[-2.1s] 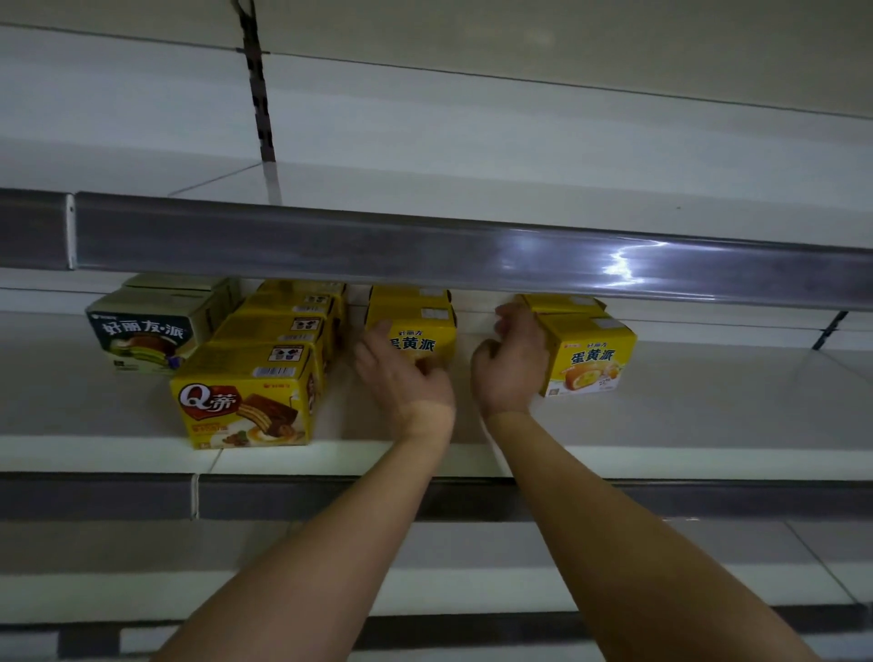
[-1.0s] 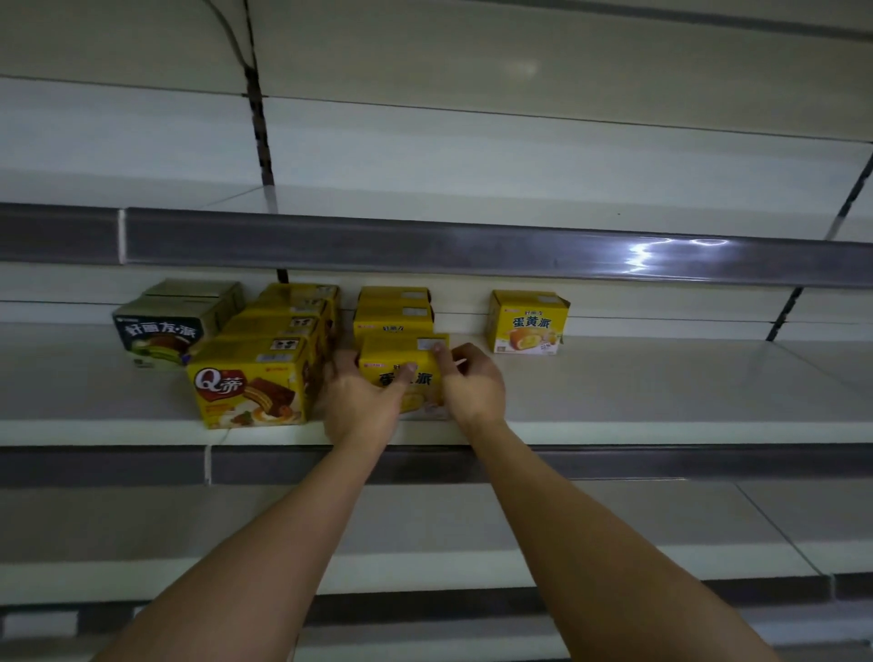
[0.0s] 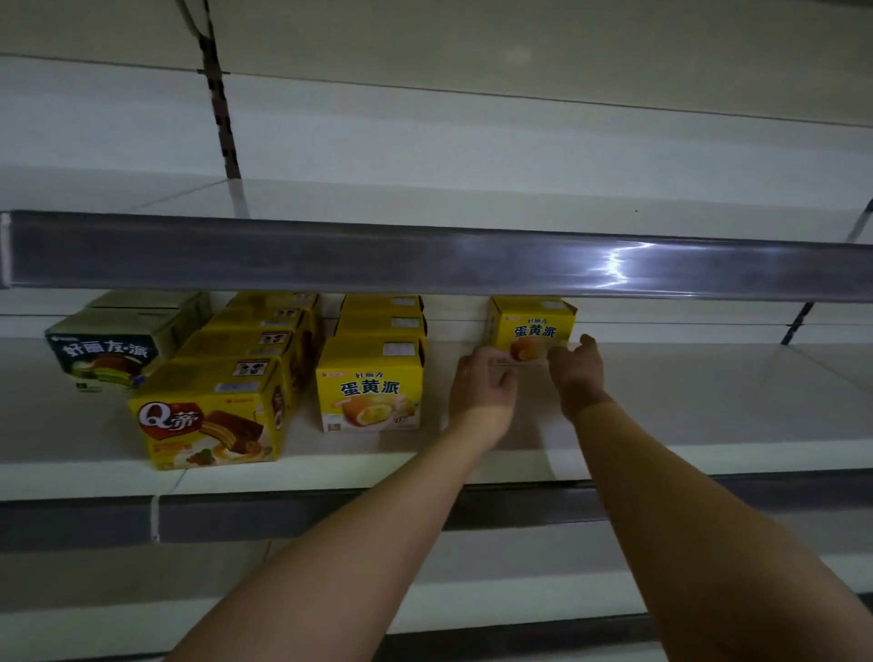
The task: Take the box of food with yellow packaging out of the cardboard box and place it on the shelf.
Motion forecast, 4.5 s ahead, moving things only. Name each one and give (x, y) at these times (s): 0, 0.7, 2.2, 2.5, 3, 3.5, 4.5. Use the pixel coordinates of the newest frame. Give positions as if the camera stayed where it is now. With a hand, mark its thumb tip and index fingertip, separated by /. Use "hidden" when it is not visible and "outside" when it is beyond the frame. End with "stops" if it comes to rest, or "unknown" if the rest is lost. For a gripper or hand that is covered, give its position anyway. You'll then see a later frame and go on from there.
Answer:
small yellow egg-yolk pie box: (532, 329) (504, 328) hidden (469, 337) stops
left hand: (510, 369)/(505, 352) (530, 353)/(483, 323) (670, 432)/(679, 416) (774, 657)/(784, 640) unknown
right hand: (556, 349)/(581, 338) (525, 347)/(521, 336) (748, 456)/(762, 432) outside unknown

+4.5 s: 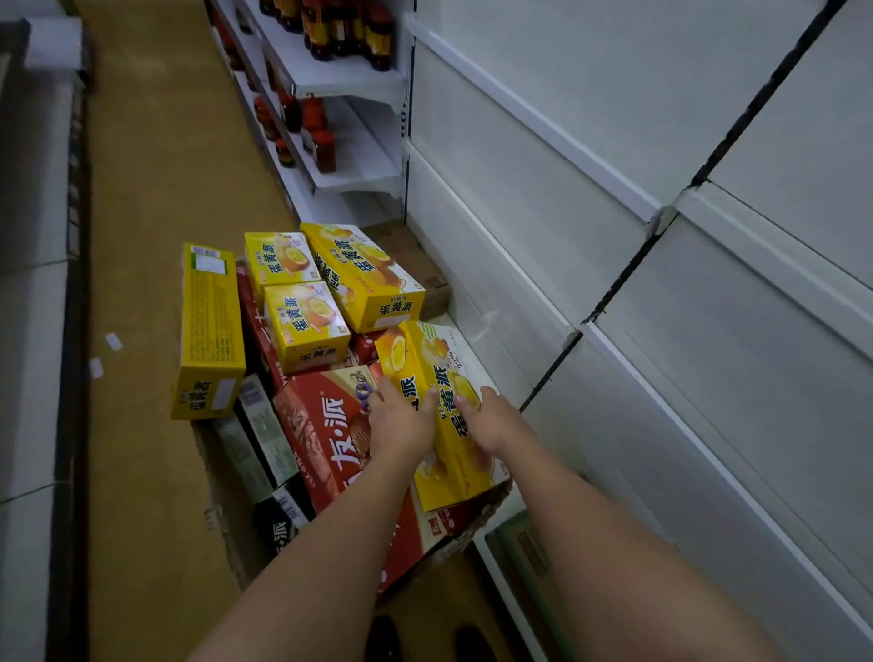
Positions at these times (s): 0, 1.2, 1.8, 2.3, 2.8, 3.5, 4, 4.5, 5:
long yellow egg-yolk pie box: (439, 410) (347, 385) outside hidden hidden hidden hidden hidden hidden
left hand: (432, 385)/(384, 374) (278, 371)/(219, 377) unknown
right hand: (455, 393)/(481, 387) (381, 319)/(359, 367) outside outside unknown

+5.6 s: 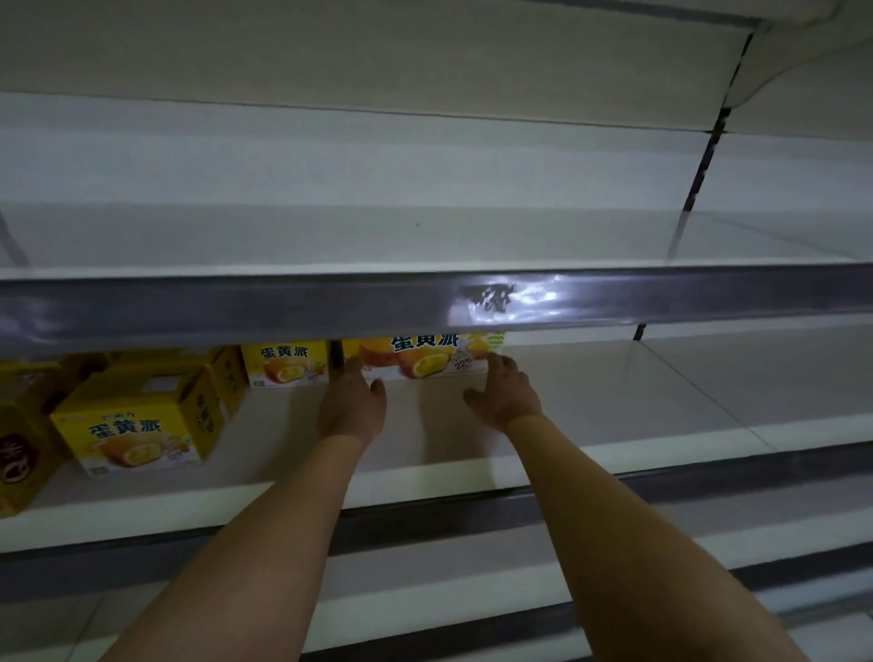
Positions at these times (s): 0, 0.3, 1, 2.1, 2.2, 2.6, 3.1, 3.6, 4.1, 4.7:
long yellow egg-yolk pie box: (423, 354) (408, 342) stops
long yellow egg-yolk pie box: hidden hidden hidden hidden hidden hidden hidden hidden outside (436, 519)
left hand: (375, 380)/(362, 360) (402, 391)/(391, 375) (523, 494)/(530, 468) unknown
right hand: (466, 390)/(484, 352) (487, 408)/(498, 367) (580, 570)/(634, 532) unknown

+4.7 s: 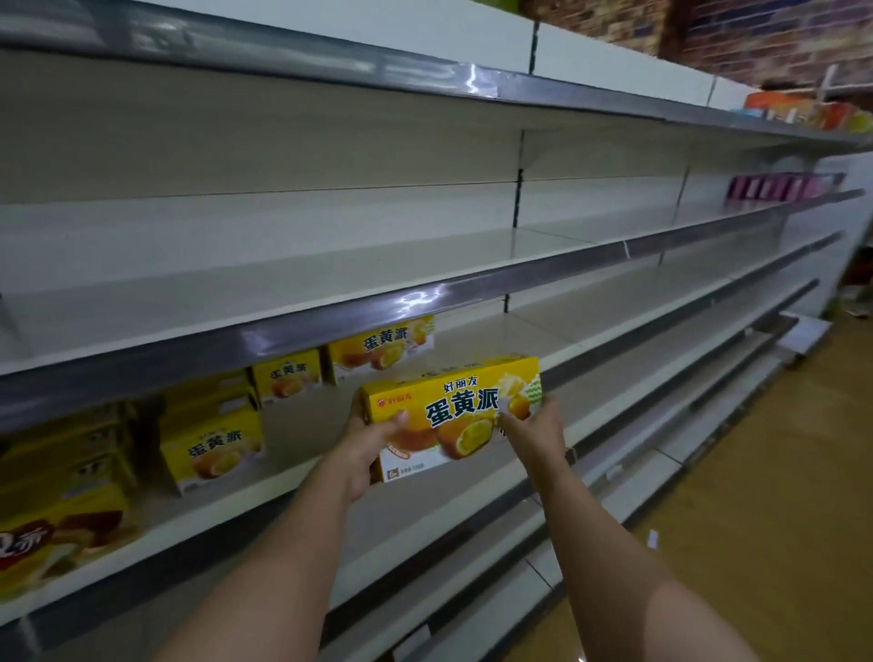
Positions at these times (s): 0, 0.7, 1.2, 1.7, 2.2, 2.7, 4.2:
long yellow egg-yolk pie box: (454, 416) (402, 380) (380, 366) (367, 357) (368, 370) (410, 342) (410, 342)
left hand: (411, 414)/(391, 394) (386, 401)/(368, 391) (366, 387)/(338, 381) (368, 375)/(336, 364) (361, 380)/(322, 374) (428, 368)/(423, 374) outside
right hand: (494, 409)/(523, 402) (457, 369)/(473, 360) (436, 357)/(451, 351) (421, 346)/(426, 342) (429, 351)/(441, 345) (480, 367)/(484, 352) outside

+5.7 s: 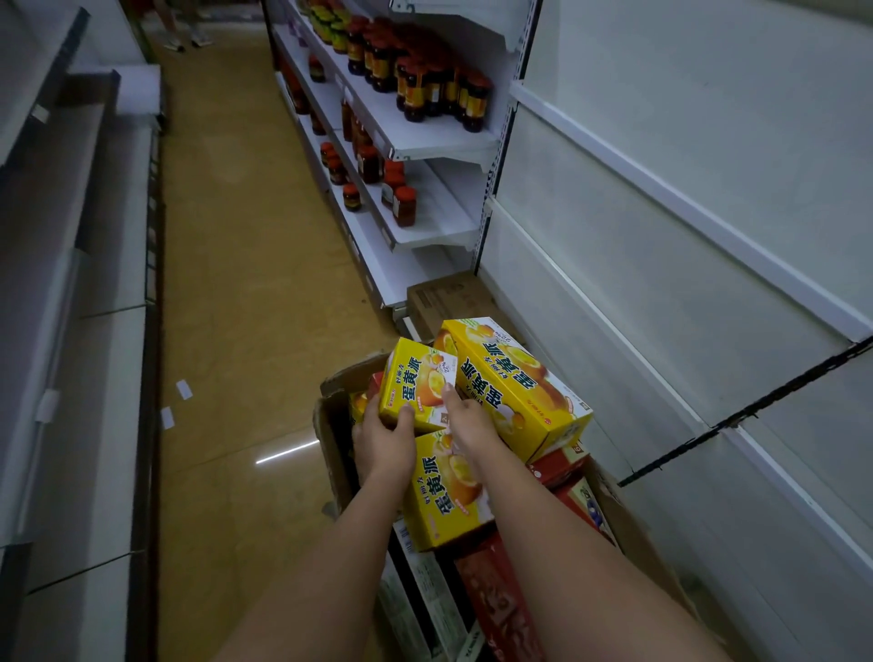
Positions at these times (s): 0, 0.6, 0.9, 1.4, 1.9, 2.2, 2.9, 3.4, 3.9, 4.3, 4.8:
small yellow egg-yolk pie box: (417, 385) (462, 393) (437, 417) (211, 480) hidden hidden hidden hidden hidden hidden hidden
small yellow egg-yolk pie box: (445, 489) (418, 497) (409, 534) outside hidden hidden hidden hidden hidden hidden hidden
left hand: (401, 399)/(380, 390) (347, 407)/(325, 416) (386, 401)/(371, 432) (44, 658)/outside unknown
right hand: (445, 381)/(449, 403) (489, 392)/(458, 399) (462, 410)/(408, 427) (222, 469)/(192, 504) unknown

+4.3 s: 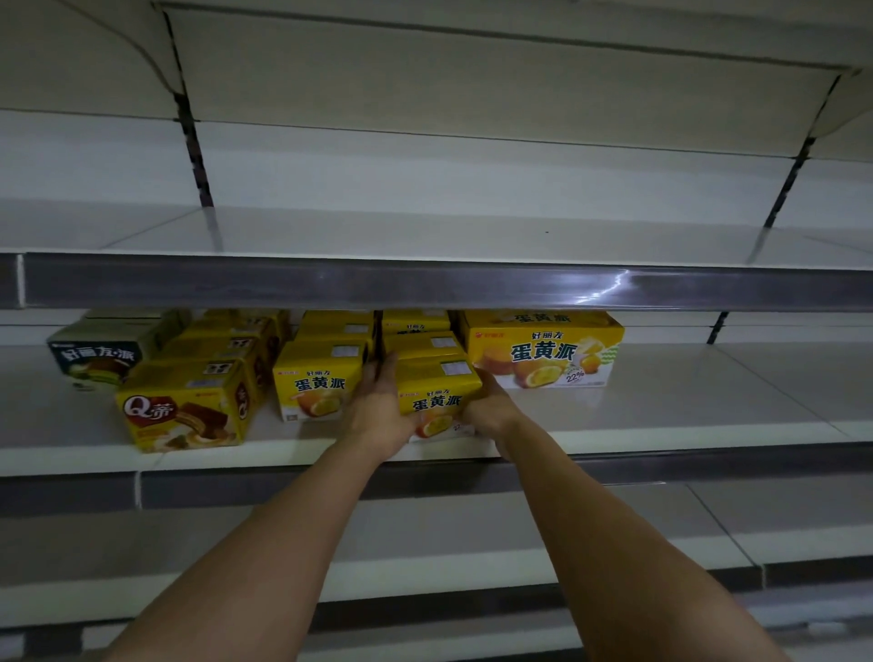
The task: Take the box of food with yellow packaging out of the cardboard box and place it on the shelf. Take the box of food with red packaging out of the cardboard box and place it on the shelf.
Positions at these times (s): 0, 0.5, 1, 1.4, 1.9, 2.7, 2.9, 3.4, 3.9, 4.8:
small yellow egg-yolk pie box: (438, 399) (426, 382) (420, 377) stops
left hand: (424, 411)/(392, 349) (385, 381)/(391, 336) (405, 371)/(396, 372) (415, 387)/(414, 396) (527, 506)/(528, 514) unknown
right hand: (449, 413)/(454, 372) (444, 389)/(451, 377) (446, 386)/(454, 385) (501, 417)/(515, 416) (639, 632)/(661, 639) unknown

